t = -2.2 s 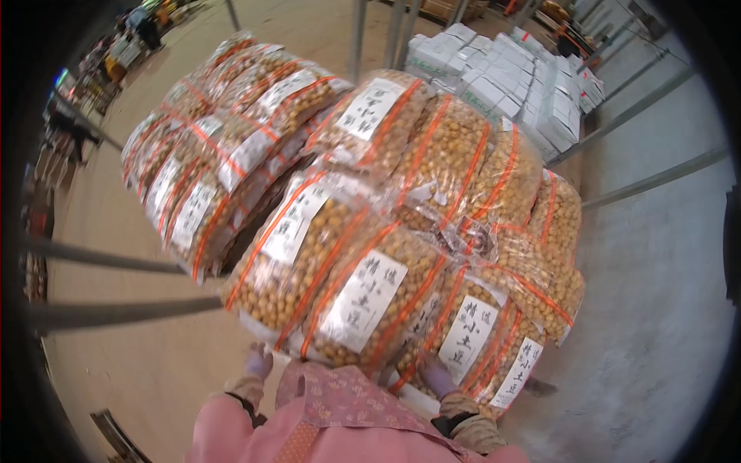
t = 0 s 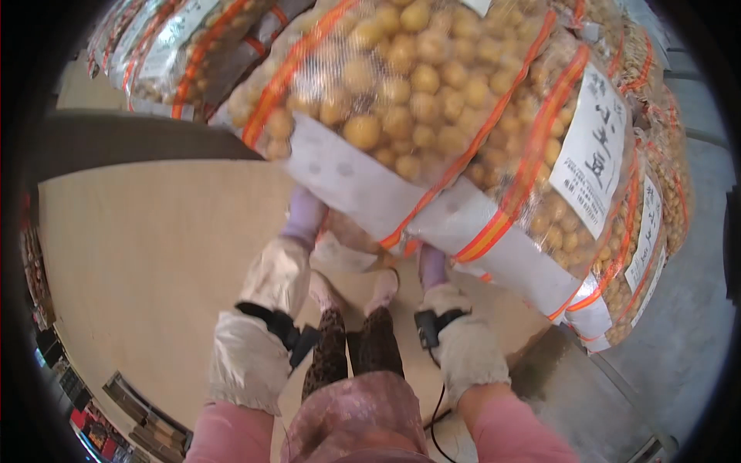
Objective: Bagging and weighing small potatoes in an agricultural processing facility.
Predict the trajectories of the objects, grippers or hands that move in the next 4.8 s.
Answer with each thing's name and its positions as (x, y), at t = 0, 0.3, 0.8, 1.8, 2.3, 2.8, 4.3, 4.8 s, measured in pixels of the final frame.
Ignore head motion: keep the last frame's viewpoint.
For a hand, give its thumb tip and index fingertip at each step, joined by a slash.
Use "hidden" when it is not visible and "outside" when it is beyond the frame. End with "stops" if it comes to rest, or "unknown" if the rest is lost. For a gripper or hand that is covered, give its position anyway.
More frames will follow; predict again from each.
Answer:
mesh bag of small potatoes with orange stripes and white label: (353, 241) (354, 249) outside (678, 173) (564, 138) (557, 166) hidden outside
left hand: (333, 188)/(328, 177) (270, 255)/(290, 250) (208, 458)/(207, 434) (607, 227)/(649, 184) (449, 33)/(414, 41) outside/(462, 47) unknown
right hand: (412, 239)/(414, 228) (402, 262)/(389, 260) outside (583, 347)/(577, 336) (611, 216)/(620, 227) (622, 219)/(607, 231) (682, 122)/(674, 114) unknown

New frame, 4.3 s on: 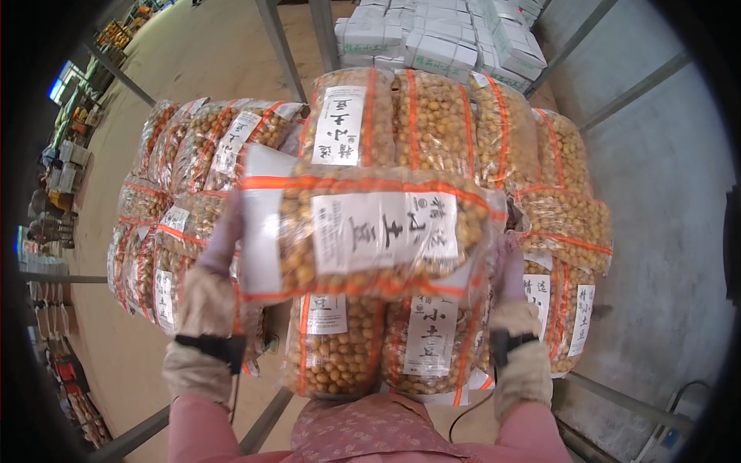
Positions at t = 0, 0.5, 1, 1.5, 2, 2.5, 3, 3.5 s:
mesh bag of small potatoes with orange stripes and white label: (370, 235) (352, 208) (299, 206) (299, 215) (333, 204) (366, 218) (368, 219) (333, 204)
left hand: (239, 184)/(262, 189) (274, 216)/(265, 207) (247, 236)/(246, 226) (247, 222)/(257, 221) (285, 184)/(284, 174) (269, 198)/(272, 192) (271, 185)/(289, 187) (273, 210)/(267, 196)
right hand: (500, 245)/(495, 238) (367, 182)/(373, 163) (353, 186)/(354, 168) (361, 185)/(370, 165) (365, 195)/(369, 176) (452, 204)/(459, 206) (480, 225)/(471, 221) (389, 187)/(402, 166)

